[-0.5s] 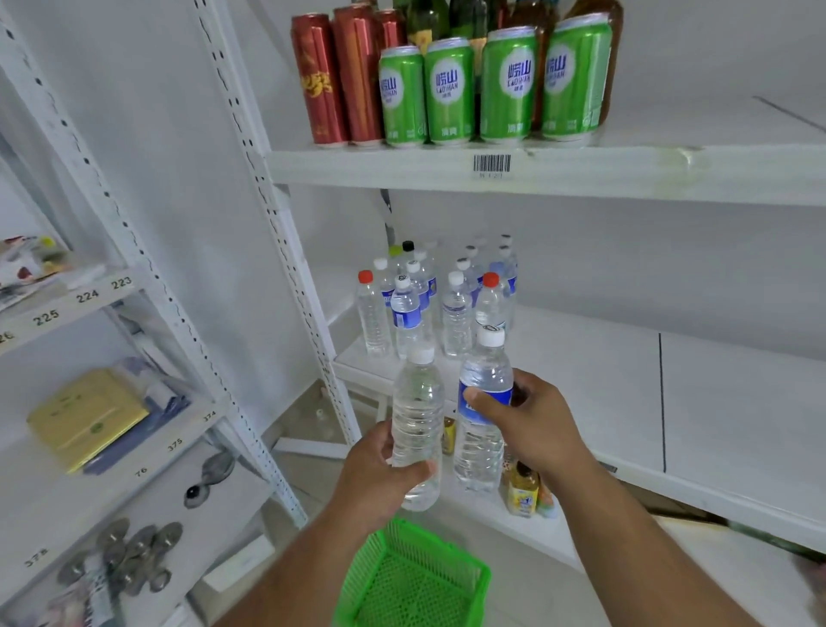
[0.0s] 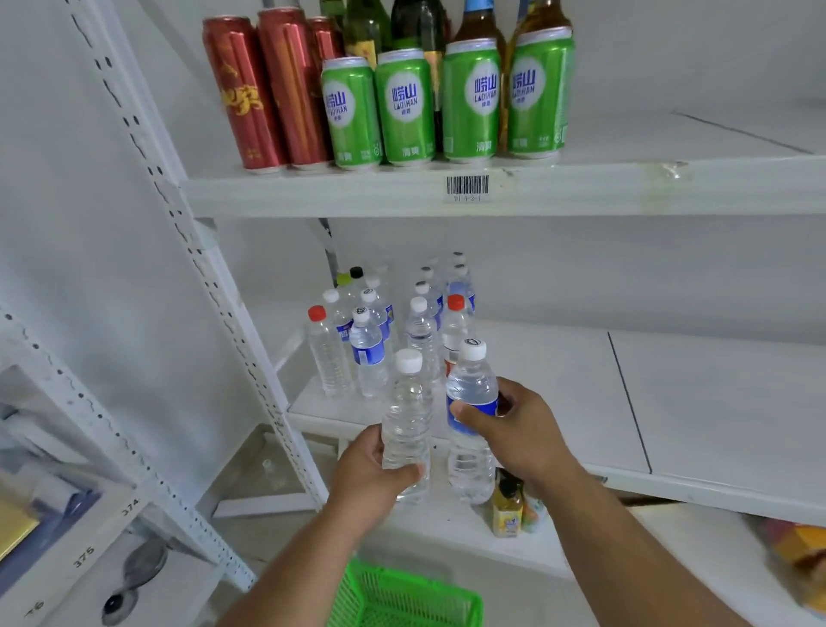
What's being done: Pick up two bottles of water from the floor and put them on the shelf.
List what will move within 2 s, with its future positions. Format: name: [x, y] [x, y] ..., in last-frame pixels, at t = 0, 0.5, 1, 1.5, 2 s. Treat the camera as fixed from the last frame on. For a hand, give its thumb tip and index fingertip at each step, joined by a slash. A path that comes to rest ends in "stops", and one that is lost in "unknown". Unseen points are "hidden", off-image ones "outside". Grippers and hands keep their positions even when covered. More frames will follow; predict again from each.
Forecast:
clear unlabeled water bottle with white cap: [407, 427] [378, 391] [401, 366] [415, 360] [418, 361]
water bottle with blue label and white cap: [471, 421] [423, 389] [441, 367] [445, 360] [448, 357]
left hand: [419, 473]/[411, 439] [386, 424]/[378, 394] [409, 393]/[400, 368] [422, 385]/[415, 362] [426, 387]/[420, 363]
right hand: [458, 406]/[462, 386] [414, 372]/[424, 364] [432, 360]/[439, 349] [435, 363]/[443, 349] [436, 359]/[448, 341]

